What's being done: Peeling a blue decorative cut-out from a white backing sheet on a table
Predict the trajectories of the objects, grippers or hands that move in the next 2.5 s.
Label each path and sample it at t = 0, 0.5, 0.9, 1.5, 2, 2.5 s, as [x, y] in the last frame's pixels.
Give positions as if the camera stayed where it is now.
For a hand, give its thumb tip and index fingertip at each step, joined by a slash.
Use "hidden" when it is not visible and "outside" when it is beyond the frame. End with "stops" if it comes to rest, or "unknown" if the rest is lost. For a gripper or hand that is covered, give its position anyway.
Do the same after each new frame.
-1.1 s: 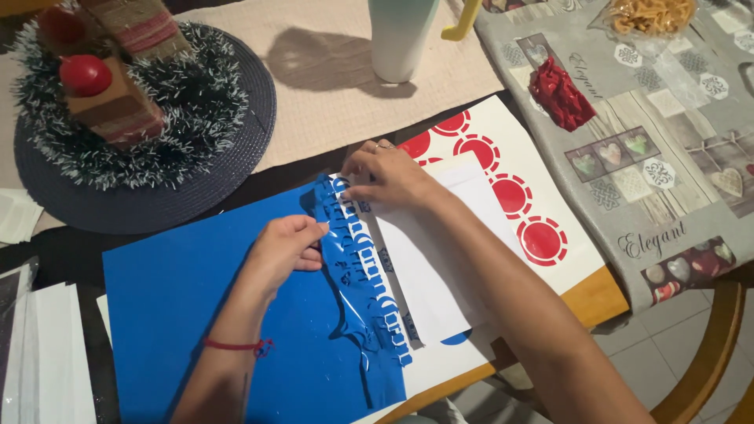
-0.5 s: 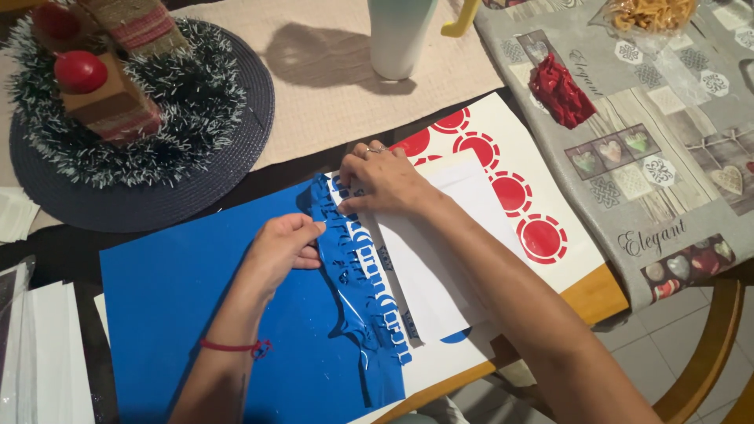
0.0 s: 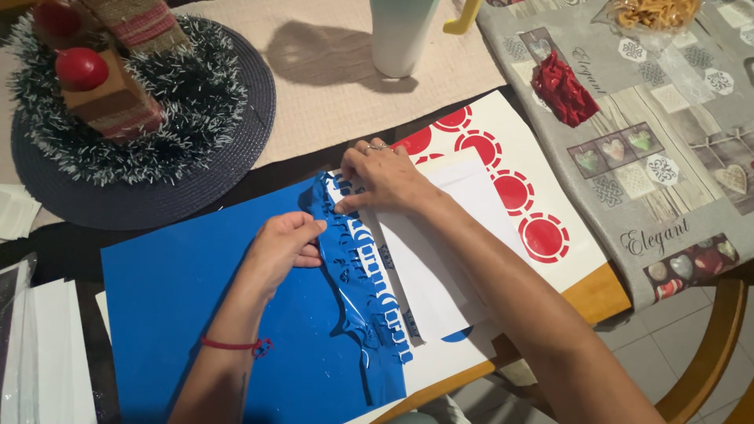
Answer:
right hand: [340, 210]/[348, 180] [356, 211]/[349, 213] [352, 211]/[346, 212] [351, 204]/[347, 207] [352, 216]/[353, 212] [345, 218]/[349, 218]

